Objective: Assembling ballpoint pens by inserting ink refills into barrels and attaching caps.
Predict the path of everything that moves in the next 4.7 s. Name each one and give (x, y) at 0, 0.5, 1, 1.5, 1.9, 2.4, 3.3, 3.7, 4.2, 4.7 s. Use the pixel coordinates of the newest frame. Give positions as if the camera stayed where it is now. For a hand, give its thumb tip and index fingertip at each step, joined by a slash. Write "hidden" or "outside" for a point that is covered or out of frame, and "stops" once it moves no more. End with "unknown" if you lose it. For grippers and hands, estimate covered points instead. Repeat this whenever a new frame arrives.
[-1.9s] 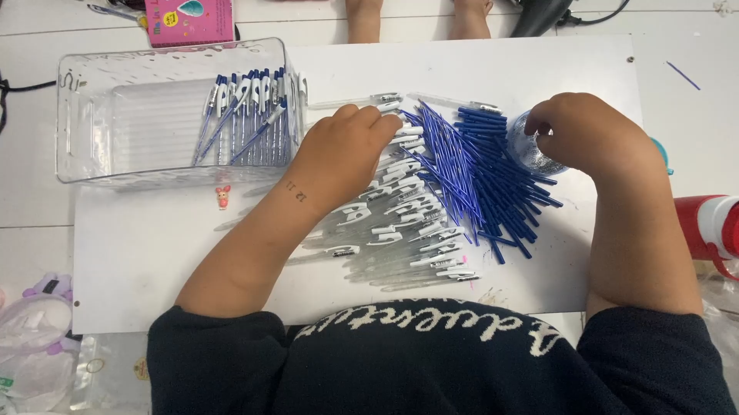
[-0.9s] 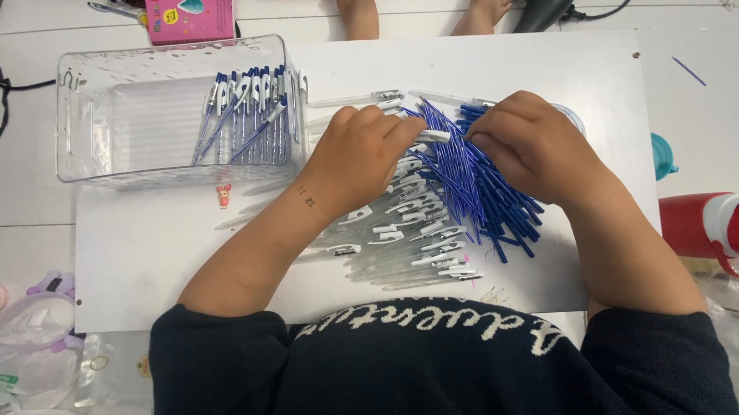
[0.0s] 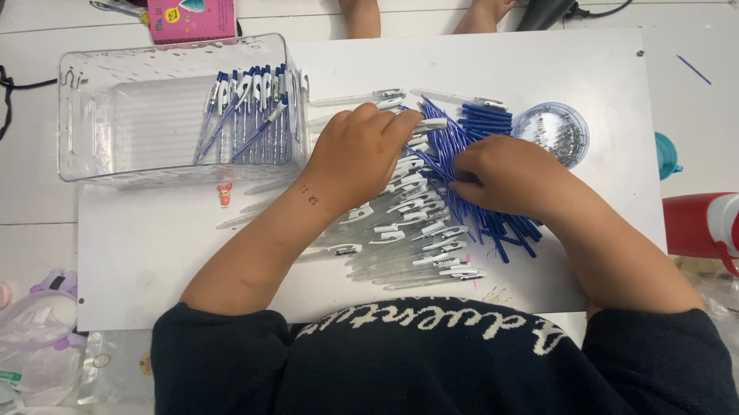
clear pen barrel with white clip: (418, 126) (403, 111) (421, 135) (417, 122) (418, 125) (424, 138) (258, 72) hidden hidden hidden
dark blue pen cap: hidden hidden hidden hidden (465, 126) (456, 137) (279, 45) hidden hidden hidden
left hand: (400, 133)/(412, 124) (374, 129)/(402, 102) (381, 141)/(412, 130) (384, 137)/(402, 128) (398, 132)/(409, 124) (397, 142)/(417, 131) (253, 91)/(242, 87) (365, 107)/(356, 111) (339, 137)/(358, 135) (367, 123)/(367, 118)
right hand: (459, 187)/(459, 182) (520, 132)/(510, 129) (510, 132)/(502, 125) (497, 144)/(497, 140) (481, 138)/(479, 127) (469, 136)/(464, 131) (518, 83)/(520, 72) (520, 84)/(520, 84) (540, 125)/(556, 141) (546, 129)/(551, 129)

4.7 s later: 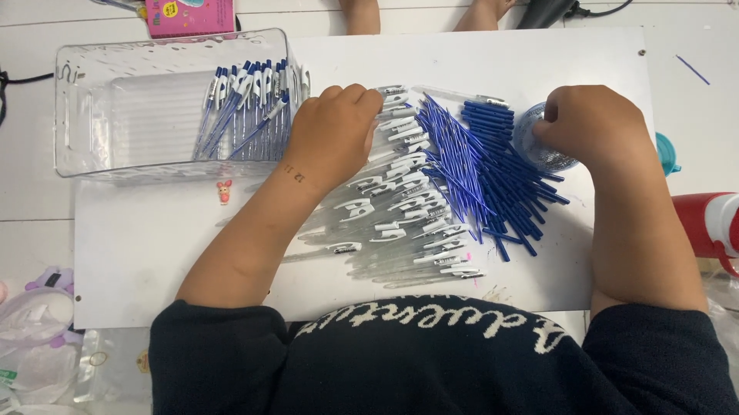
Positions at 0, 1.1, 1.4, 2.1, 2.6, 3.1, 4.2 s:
clear pen barrel with white clip: (381, 113) (410, 120) (420, 135) (413, 124) (407, 117) (406, 118) (410, 123)
left hand: (368, 122)/(368, 117) (366, 129)/(394, 120) (386, 135)/(403, 135) (396, 134)/(400, 124) (387, 129)/(389, 118) (384, 128)/(388, 118) (375, 134)/(393, 123)
right hand: (547, 130)/(551, 130) (512, 109)/(499, 98) (470, 140)/(459, 122) (460, 185)/(465, 171) (483, 156)/(472, 149) (491, 153)/(487, 148) (501, 110)/(503, 97)

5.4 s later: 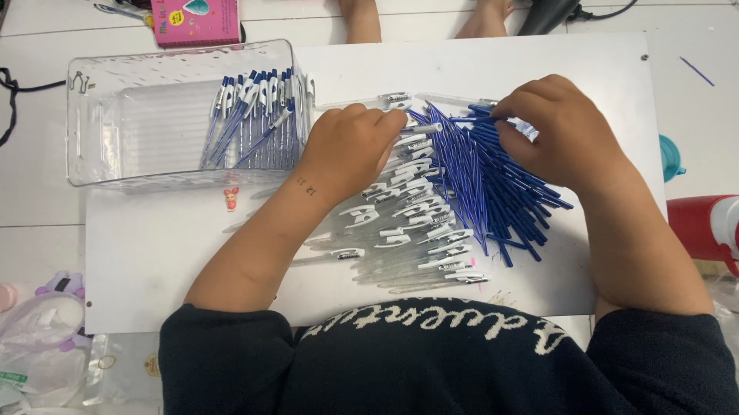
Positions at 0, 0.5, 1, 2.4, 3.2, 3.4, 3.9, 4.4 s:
clear pen barrel with white clip: (363, 100) (363, 100) (363, 100) (363, 100) (380, 105) (377, 108) (379, 115) (417, 118)
dark blue pen cap: (471, 119) (465, 133) (465, 135) hidden hidden hidden hidden hidden
left hand: (389, 134)/(390, 129) (384, 141)/(391, 138) (384, 144)/(396, 142) (268, 120)/(274, 104) (366, 164)/(365, 116) (361, 162)/(360, 127) (341, 145)/(358, 131) (371, 142)/(405, 118)
right hand: (502, 124)/(496, 116) (492, 135)/(490, 127) (490, 136)/(485, 129) (534, 89)/(537, 77) (552, 136)/(551, 127) (562, 136)/(550, 138) (559, 133)/(546, 127) (498, 125)/(492, 117)

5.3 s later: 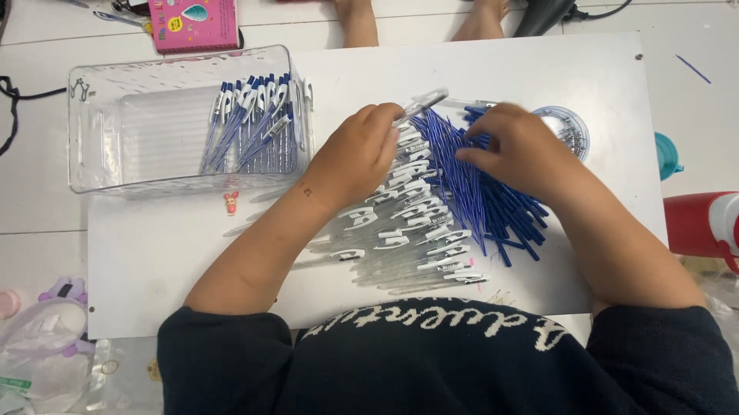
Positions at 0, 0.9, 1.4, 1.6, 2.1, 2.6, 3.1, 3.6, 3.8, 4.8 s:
clear pen barrel with white clip: (404, 114) (407, 115) (409, 118) (410, 119) (422, 139) (413, 128) (412, 125) (410, 124) (419, 132) (252, 95)
thin blue ink refill: hidden (472, 132) (458, 126) (457, 127) (458, 145) (468, 130) hidden hidden hidden hidden
dark blue pen cap: hidden hidden hidden hidden hidden hidden (478, 115) (461, 119) (461, 131) hidden
left hand: (391, 125)/(400, 112) (388, 123)/(401, 116) (384, 125)/(399, 118) (380, 130)/(398, 124) (390, 141)/(410, 136) (385, 133)/(402, 128) (382, 132)/(399, 127) (382, 131)/(398, 127) (394, 140)/(407, 135) (256, 121)/(242, 124)
right hand: (467, 153)/(469, 137) (480, 127)/(476, 122) (476, 134)/(472, 127) (479, 132)/(473, 122) (467, 150)/(460, 135) (504, 115)/(496, 101) (496, 123)/(489, 114) (483, 113)/(474, 112) (470, 128)/(465, 126) (538, 77)/(538, 81)

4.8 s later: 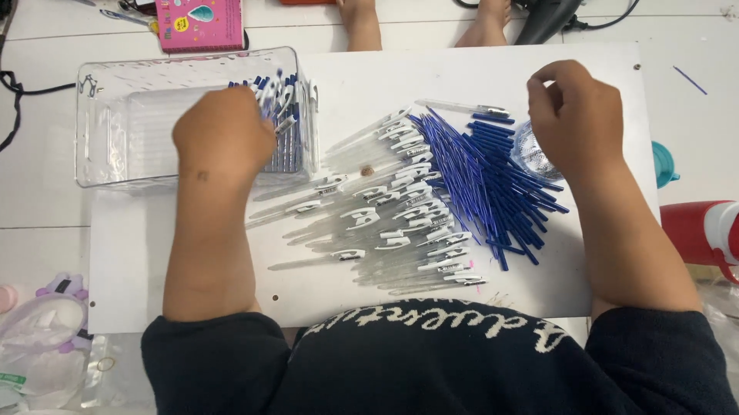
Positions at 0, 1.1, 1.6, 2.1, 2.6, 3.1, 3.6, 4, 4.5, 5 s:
clear pen barrel with white clip: (261, 97) (218, 130) stops
clear pen barrel with white clip: hidden (377, 130) (424, 140) (430, 144) (411, 118) (409, 117) (422, 127) (424, 136) (429, 150) (416, 125)
thin blue ink refill: hidden hidden hidden hidden hidden hidden (463, 137) (459, 142) (464, 165) (460, 125)
left hand: (261, 123)/(247, 125) (355, 161)/(356, 144) (385, 150)/(410, 137) (392, 148)/(417, 139) (407, 131)/(410, 114) (394, 124)/(406, 114) (395, 130)/(416, 122) (392, 138)/(416, 128) (398, 149)/(423, 142) (391, 140)/(405, 127)
right hand: (538, 85)/(539, 89) (555, 150)/(556, 152) (483, 152)/(470, 139) (484, 147)/(472, 132) (471, 162)/(471, 154) (468, 164)/(469, 159) (478, 137)/(469, 133) (470, 141)/(463, 133) (474, 175)/(458, 131) (517, 104)/(498, 111)

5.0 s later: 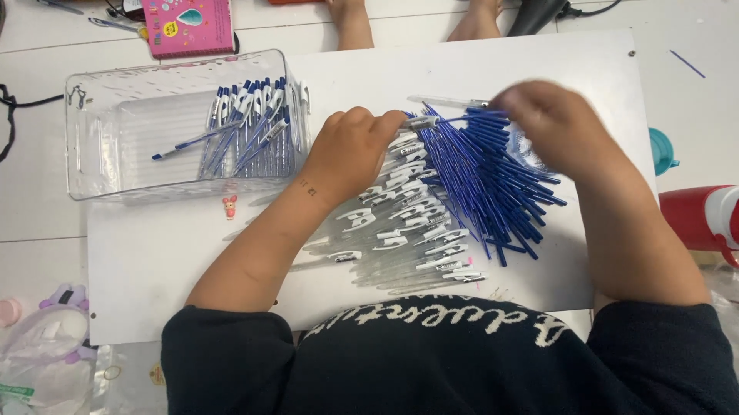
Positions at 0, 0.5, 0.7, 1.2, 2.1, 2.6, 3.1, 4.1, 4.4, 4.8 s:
clear pen barrel with white clip: (408, 122) (410, 125) (405, 119) (417, 137) (250, 91) hidden hidden hidden hidden hidden
dark blue pen cap: hidden (464, 125) (456, 119) (454, 135) (270, 69) hidden hidden hidden hidden hidden
left hand: (384, 138)/(397, 124) (385, 130)/(398, 126) (381, 131)/(393, 124) (395, 141)/(406, 134) (237, 110)/(233, 108) (338, 154)/(359, 149) (339, 154)/(353, 152) (354, 141)/(369, 138) (350, 141)/(370, 137) (359, 139)/(374, 137)
right hand: (508, 97)/(490, 104) (481, 136)/(478, 128) (474, 123)/(464, 115) (467, 131)/(459, 116) (524, 75)/(521, 79) (543, 108)/(551, 117) (531, 139)/(529, 142) (521, 148)/(522, 126) (539, 143)/(535, 151) (538, 139)/(537, 139)

